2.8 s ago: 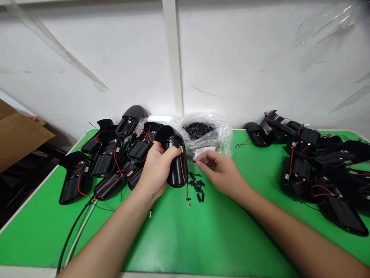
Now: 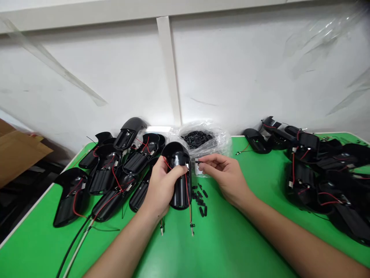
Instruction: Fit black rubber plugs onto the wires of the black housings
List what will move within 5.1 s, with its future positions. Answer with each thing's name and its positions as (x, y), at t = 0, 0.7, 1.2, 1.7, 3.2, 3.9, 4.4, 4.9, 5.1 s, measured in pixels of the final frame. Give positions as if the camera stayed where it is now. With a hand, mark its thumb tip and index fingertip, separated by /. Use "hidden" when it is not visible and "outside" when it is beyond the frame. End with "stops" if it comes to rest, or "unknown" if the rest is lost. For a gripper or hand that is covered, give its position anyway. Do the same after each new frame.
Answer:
black housing with red wires: (179, 175) (183, 176) (186, 177) stops
left hand: (188, 165)/(182, 160) (192, 165)/(182, 164) (196, 167)/(186, 159) (194, 165)/(184, 159) (194, 164)/(184, 156) (193, 165)/(184, 153) (195, 165)/(184, 154) stops
right hand: (198, 166)/(199, 163) (199, 169)/(197, 168) (202, 173)/(196, 168) (197, 172)/(195, 168) (196, 170)/(194, 167) (195, 172)/(195, 169) (197, 170)/(197, 169) stops

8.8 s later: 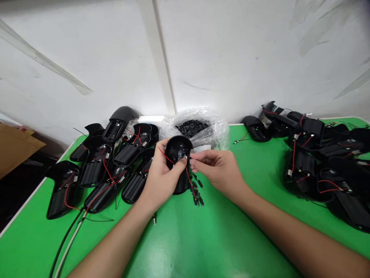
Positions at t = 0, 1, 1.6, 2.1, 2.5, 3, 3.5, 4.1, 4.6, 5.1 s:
black housing with red wires: (179, 164) (180, 165) (178, 165) (176, 179) (180, 181) (184, 181) (183, 181) (180, 182) (180, 171) (174, 165)
left hand: (186, 157)/(177, 145) (187, 158)/(180, 144) (188, 159)/(180, 145) (193, 168)/(189, 163) (203, 199)/(200, 157) (204, 202)/(201, 172) (211, 212)/(205, 175) (204, 188)/(197, 164) (196, 165)/(188, 152) (189, 161)/(177, 150)
right hand: (189, 163)/(189, 158) (187, 169)/(192, 161) (187, 170)/(196, 157) (191, 180)/(188, 136) (190, 194)/(183, 147) (192, 204)/(188, 158) (183, 195)/(182, 153) (192, 168)/(184, 140) (194, 161)/(186, 136) (200, 152)/(194, 148)

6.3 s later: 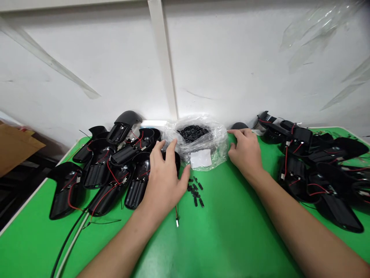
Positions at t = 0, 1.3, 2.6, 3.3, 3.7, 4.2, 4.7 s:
black housing with red wires: (242, 129) hidden (160, 159) (176, 165) (179, 166) stops
left hand: (187, 164)/(176, 140) (189, 164)/(176, 141) (168, 145)/(171, 152) (188, 152)/(182, 158) (191, 154)/(184, 158) (191, 154)/(183, 156) (193, 155)/(185, 159)

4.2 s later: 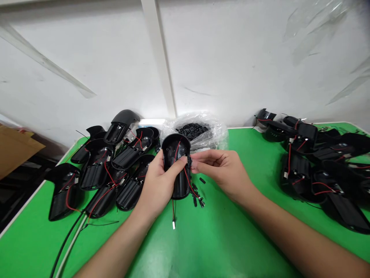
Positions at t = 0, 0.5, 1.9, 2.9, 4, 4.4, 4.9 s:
left hand: (188, 153)/(182, 155) (191, 155)/(183, 159) (191, 157)/(184, 161) (184, 155)/(181, 156) (194, 161)/(184, 162) (191, 156)/(182, 158) (191, 156)/(183, 156)
right hand: (189, 168)/(190, 158) (190, 169)/(192, 159) (194, 167)/(197, 164) (192, 164)/(190, 158) (201, 160)/(190, 158) (197, 163)/(191, 157) (193, 166)/(190, 162)

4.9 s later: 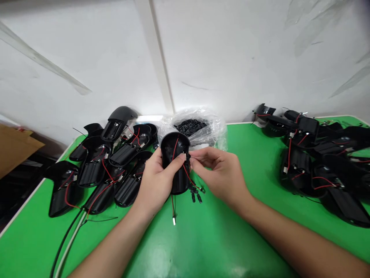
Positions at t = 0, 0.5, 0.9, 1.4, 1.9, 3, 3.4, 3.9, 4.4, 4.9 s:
black housing with red wires: (176, 163) (177, 163) (173, 165) (185, 186) (187, 183) (186, 181) (185, 182) (187, 182) (189, 178) (241, 214)
left hand: (188, 152)/(180, 152) (190, 154)/(182, 152) (187, 155)/(179, 155) (194, 175)/(201, 165) (219, 206)/(214, 182) (216, 196)/(211, 167) (211, 196)/(208, 165) (213, 196)/(205, 173) (204, 174)/(202, 163) (227, 223)/(238, 208)
right hand: (190, 162)/(187, 158) (190, 162)/(188, 158) (186, 170)/(189, 152) (191, 191)/(183, 141) (192, 207)/(184, 158) (186, 181)/(181, 145) (185, 188)/(180, 146) (184, 184)/(182, 147) (208, 142)/(188, 133) (191, 177)/(191, 186)

